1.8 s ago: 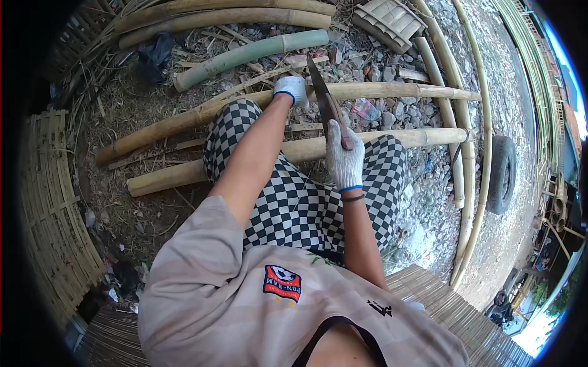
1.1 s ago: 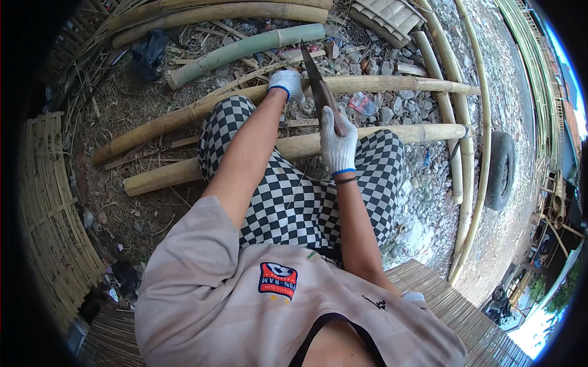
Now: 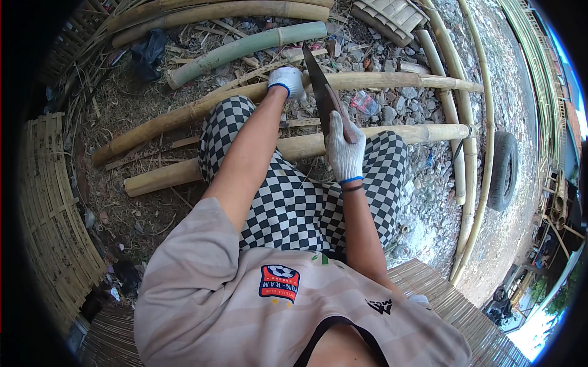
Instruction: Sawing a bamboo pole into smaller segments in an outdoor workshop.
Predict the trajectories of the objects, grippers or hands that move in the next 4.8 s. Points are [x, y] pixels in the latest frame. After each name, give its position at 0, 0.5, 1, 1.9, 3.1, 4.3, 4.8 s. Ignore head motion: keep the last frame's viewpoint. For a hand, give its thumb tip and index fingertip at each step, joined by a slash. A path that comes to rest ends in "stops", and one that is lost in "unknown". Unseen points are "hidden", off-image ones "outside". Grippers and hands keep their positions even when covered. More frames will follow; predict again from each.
hand saw with wooden handle: [324, 95] [325, 105] [327, 136] [323, 88] [321, 103] [320, 118] [325, 124]
right hand: [332, 120]/[332, 134] [332, 135]/[331, 147] [339, 171]/[337, 174] [324, 108]/[324, 120] [326, 128]/[328, 139] [326, 145]/[327, 151] [337, 150]/[337, 158]

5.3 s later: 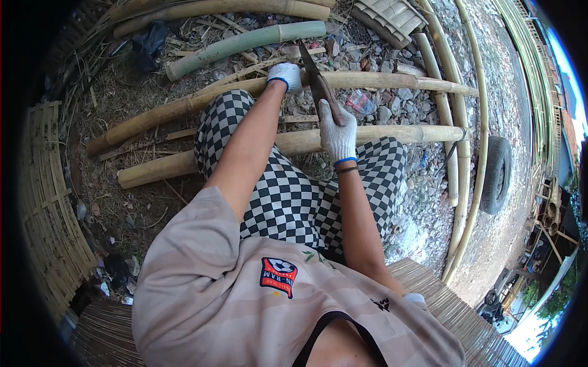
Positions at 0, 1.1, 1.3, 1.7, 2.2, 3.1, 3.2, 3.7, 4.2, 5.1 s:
hand saw with wooden handle: [318, 84] [324, 90] [320, 117] [321, 127] [324, 119] [321, 99] [320, 98] [322, 87] [287, 101] [261, 90]
long yellow-brown bamboo pole: [271, 84] [275, 85] [266, 86] [266, 86] [271, 85] [276, 86] [274, 83] [261, 52] [248, 64] [231, 57]
left hand: [298, 94]/[295, 77] [297, 94]/[292, 81] [290, 96]/[285, 84] [289, 96]/[286, 84] [294, 95]/[291, 85] [293, 84]/[294, 78] [292, 85]/[292, 79] [275, 48]/[276, 42] [253, 66]/[253, 58] [239, 67]/[236, 55]
right hand: [321, 101]/[322, 115] [322, 118]/[325, 129] [325, 145]/[326, 152] [327, 160]/[328, 166] [329, 150]/[329, 157] [320, 122]/[321, 135] [320, 122]/[321, 134] [321, 130]/[318, 135] [273, 153]/[290, 150] [325, 105]/[321, 106]

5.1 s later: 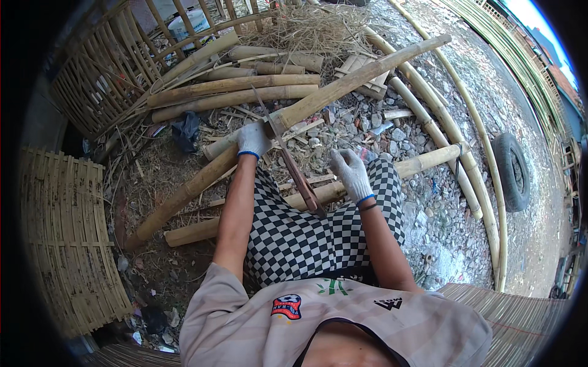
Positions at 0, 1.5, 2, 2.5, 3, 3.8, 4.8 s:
hand saw with wooden handle: [286, 154] [312, 153] [319, 145] [319, 153] [324, 147] [298, 147] [308, 140]
long yellow-brown bamboo pole: [259, 131] [285, 137] [293, 132] [292, 142] [300, 135] [274, 139] [280, 135]
pale bamboo pole with black strap: [322, 194] [326, 118] [340, 123] [336, 106] [336, 106] [308, 99] [284, 102]
left hand: [266, 138]/[262, 129] [291, 135]/[292, 128] [302, 131]/[303, 122] [304, 141]/[302, 131] [308, 135]/[309, 129] [283, 137]/[281, 129] [291, 133]/[293, 126]
right hand: [332, 154]/[332, 156] [328, 112]/[331, 110] [350, 106]/[342, 104] [323, 174]/[332, 168] [346, 147]/[345, 153] [297, 125]/[298, 121] [318, 191]/[323, 173]

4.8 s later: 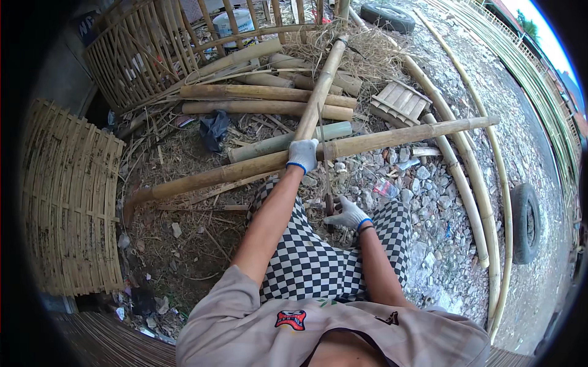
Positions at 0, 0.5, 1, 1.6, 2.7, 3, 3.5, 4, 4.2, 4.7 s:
hand saw with wooden handle: [326, 165] [334, 164] [342, 160] [346, 174] [343, 152] [341, 160] [342, 152] [340, 162] [346, 178] [345, 158]
left hand: [311, 155]/[313, 149] [316, 155]/[317, 149] [315, 157]/[316, 148] [320, 160]/[319, 151] [320, 163]/[320, 154] [319, 163]/[319, 153] [323, 166]/[322, 154] stops
right hand: [326, 218]/[334, 201] [337, 210]/[340, 210] [343, 185]/[345, 183] [347, 197]/[350, 197] [340, 170]/[344, 180] [342, 176]/[343, 186] [340, 169]/[342, 177] [340, 180]/[344, 190] [345, 192]/[348, 201] [343, 179]/[345, 190]

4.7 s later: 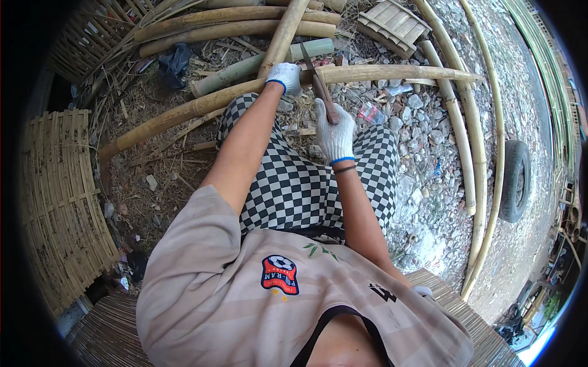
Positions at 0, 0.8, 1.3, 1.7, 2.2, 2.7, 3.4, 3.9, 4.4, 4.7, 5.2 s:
hand saw with wooden handle: [319, 84] [319, 83] [312, 82] [315, 86] [313, 99] [315, 117] [315, 86] [316, 117] [315, 119] [312, 110] [314, 119]
long yellow-brown bamboo pole: [279, 81] [280, 83] [275, 84] [275, 84] [271, 85] [269, 87] [278, 83] [270, 88] stops
right hand: [317, 109]/[320, 121] [319, 105]/[320, 120] [314, 103]/[316, 115] [316, 106]/[318, 120] [318, 117]/[319, 132] [320, 137]/[319, 147] [313, 107]/[316, 121] [321, 134]/[321, 146] [320, 133]/[321, 141] [322, 125]/[322, 135] [320, 139]/[320, 149]

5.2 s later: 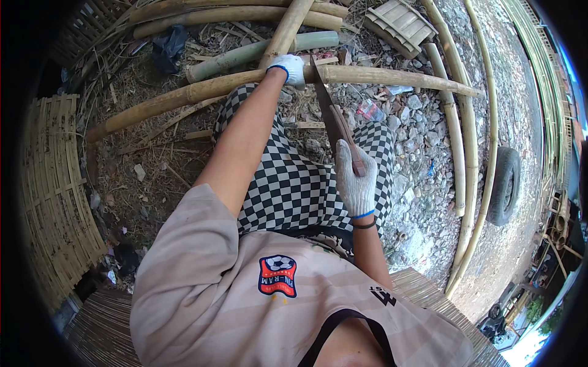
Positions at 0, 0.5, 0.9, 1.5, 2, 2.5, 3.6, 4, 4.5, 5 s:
hand saw with wooden handle: [332, 115] [334, 95] [331, 95] [332, 87] [330, 108] [334, 117] [330, 91] [326, 90] [334, 101] [334, 110]
left hand: [298, 87]/[295, 72] [306, 83]/[302, 69] [304, 83]/[300, 71] [304, 85]/[300, 73] [299, 87]/[296, 76] [300, 86]/[294, 76] [303, 85]/[298, 75] [301, 72]/[302, 67] [303, 81]/[301, 70] [302, 81]/[300, 70]
right hand: [336, 136]/[333, 146] [342, 115]/[339, 127] [339, 115]/[337, 128] [331, 111]/[331, 123] [333, 128]/[330, 138] [334, 135]/[333, 139] [329, 109]/[330, 122] [324, 110]/[326, 121] [334, 124]/[334, 129] [339, 126]/[337, 137]

